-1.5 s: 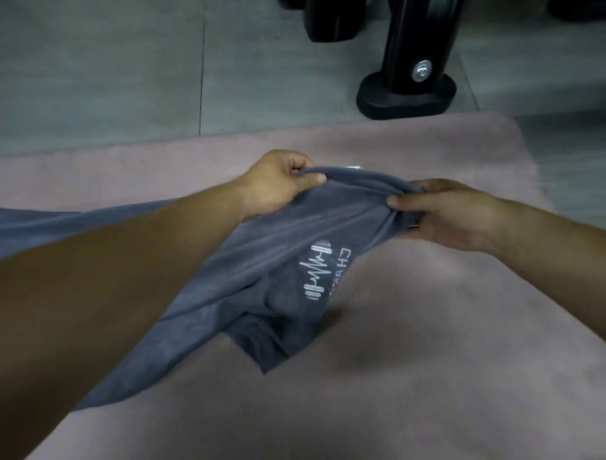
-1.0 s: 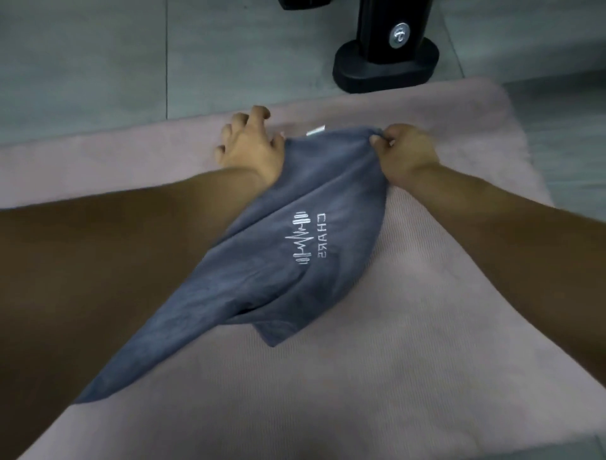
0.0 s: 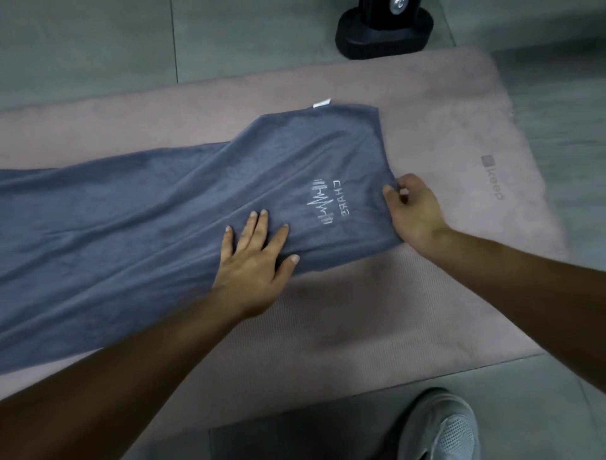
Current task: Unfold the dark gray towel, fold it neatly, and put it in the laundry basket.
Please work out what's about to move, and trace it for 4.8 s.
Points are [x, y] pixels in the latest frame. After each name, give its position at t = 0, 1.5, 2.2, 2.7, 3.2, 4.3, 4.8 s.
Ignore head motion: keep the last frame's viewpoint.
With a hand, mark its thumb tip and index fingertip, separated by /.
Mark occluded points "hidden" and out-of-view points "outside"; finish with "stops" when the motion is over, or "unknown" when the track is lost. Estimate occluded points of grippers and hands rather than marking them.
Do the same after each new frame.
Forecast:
dark gray towel with white logo: [161, 232] [162, 252] [112, 251] [87, 259] [166, 254] [179, 245] [191, 246]
left hand: [294, 254]/[284, 219] [236, 334]/[225, 321] [34, 383]/[39, 362] [2, 363]/[28, 355] [145, 163]/[152, 149] [128, 146]/[125, 138] [122, 151]/[128, 142]
right hand: [384, 185]/[388, 193] [328, 316]/[333, 311] [105, 374]/[112, 360] [104, 323]/[109, 322] [208, 157]/[213, 147] [241, 138]/[251, 127] [276, 120]/[277, 113]

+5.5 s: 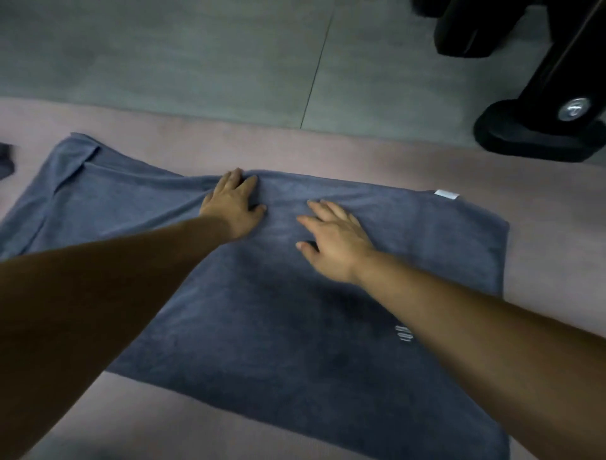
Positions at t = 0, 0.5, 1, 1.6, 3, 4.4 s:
dark gray towel with white logo: [265, 289] [200, 269] [173, 261] [152, 251] [114, 248] [23, 243]
left hand: [263, 205]/[252, 173] [203, 194]/[198, 178] [162, 183]/[161, 179] [157, 148]/[142, 147] [31, 195]/[15, 191] outside
right hand: [298, 241]/[299, 212] [253, 207]/[274, 190] [208, 197]/[227, 185] [174, 175]/[191, 158] [90, 192]/[104, 167] [27, 85]/[19, 84]

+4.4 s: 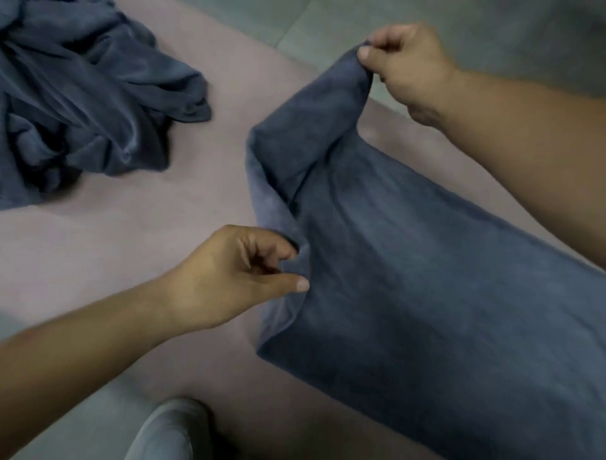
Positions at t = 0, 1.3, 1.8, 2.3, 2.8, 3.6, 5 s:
dark gray towel with white logo: [436, 294] [590, 387] [580, 382] [569, 385] [552, 381] [590, 389] [491, 315]
left hand: [311, 282]/[297, 273] outside outside [576, 344]/[550, 311] [523, 238]/[518, 218] [493, 326]/[478, 315] [350, 360]/[345, 357]
right hand: [360, 53]/[362, 53] outside outside outside outside [570, 271]/[551, 252] [438, 136]/[440, 117]

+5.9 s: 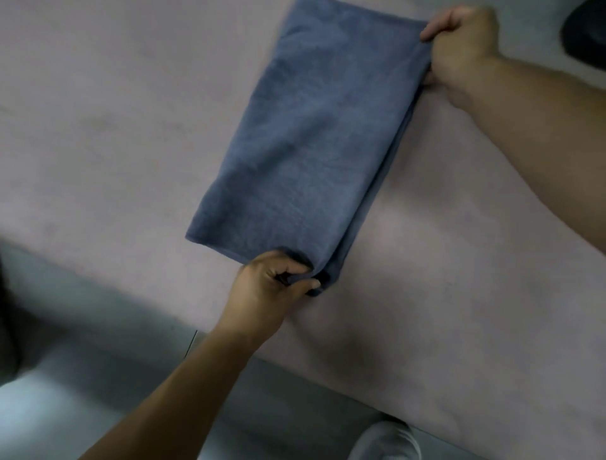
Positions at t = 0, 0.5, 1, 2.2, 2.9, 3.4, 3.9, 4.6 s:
dark gray towel with white logo: [317, 138] [316, 144] [320, 150] [321, 150] [349, 134] [346, 129] [355, 130] [381, 174]
left hand: [314, 283]/[307, 278] [328, 292]/[312, 274] [303, 200]/[293, 194] [267, 143]/[264, 157] [245, 65]/[233, 62] [245, 88]/[234, 83] [257, 94]/[246, 100] [295, 86]/[289, 86]
right hand: [444, 57]/[421, 44] [404, 72]/[407, 61] [391, 120]/[419, 88] [384, 135]/[396, 136] [425, 149]/[432, 135] [474, 128]/[471, 124] [491, 156]/[486, 163] [517, 157]/[531, 165]

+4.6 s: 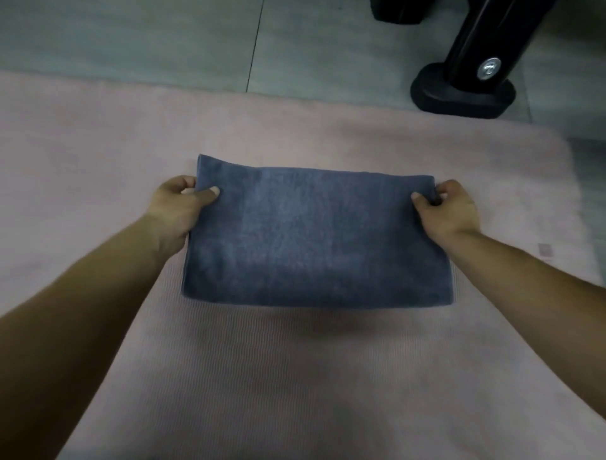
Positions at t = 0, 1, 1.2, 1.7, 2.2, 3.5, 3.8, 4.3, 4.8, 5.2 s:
dark gray towel with white logo: [317, 237] [320, 234] [320, 234] [319, 234] [319, 230] [318, 197] [320, 196] [320, 196] [328, 196] [347, 187]
left hand: [220, 188]/[215, 188] [256, 238]/[234, 204] [291, 277]/[283, 271] [280, 309]/[279, 292] [282, 304]/[280, 281] [298, 202]/[286, 174] [279, 193]/[250, 158] [241, 187]/[229, 159] [225, 189]/[196, 191] [296, 195]/[297, 172]
right hand: [418, 192]/[431, 194] [412, 256]/[421, 223] [369, 283]/[370, 266] [370, 319]/[372, 297] [374, 279]/[373, 275] [319, 207]/[325, 173] [344, 207]/[348, 172] [346, 203]/[356, 170] [275, 214]/[276, 181] [287, 221]/[310, 142]

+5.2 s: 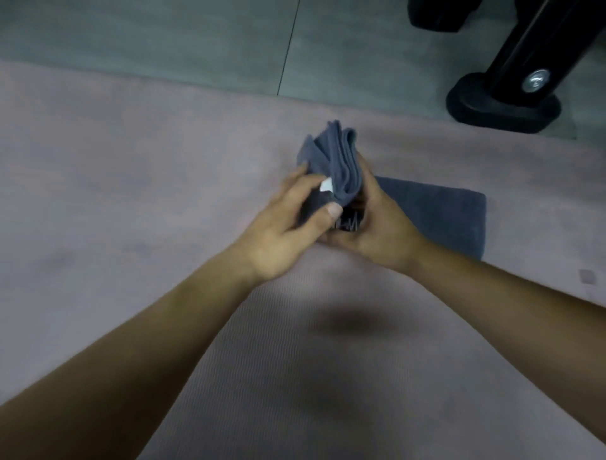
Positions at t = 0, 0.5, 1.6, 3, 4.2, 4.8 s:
dark gray towel with white logo: [383, 199] [398, 207] [462, 210] [377, 282] hidden hidden
left hand: [333, 206]/[331, 180] [353, 220]/[352, 191] [439, 198]/[431, 178] [359, 265]/[370, 270] unknown
right hand: [317, 230]/[346, 150] [365, 240]/[377, 206] [471, 220]/[469, 212] [402, 258]/[399, 243] unknown

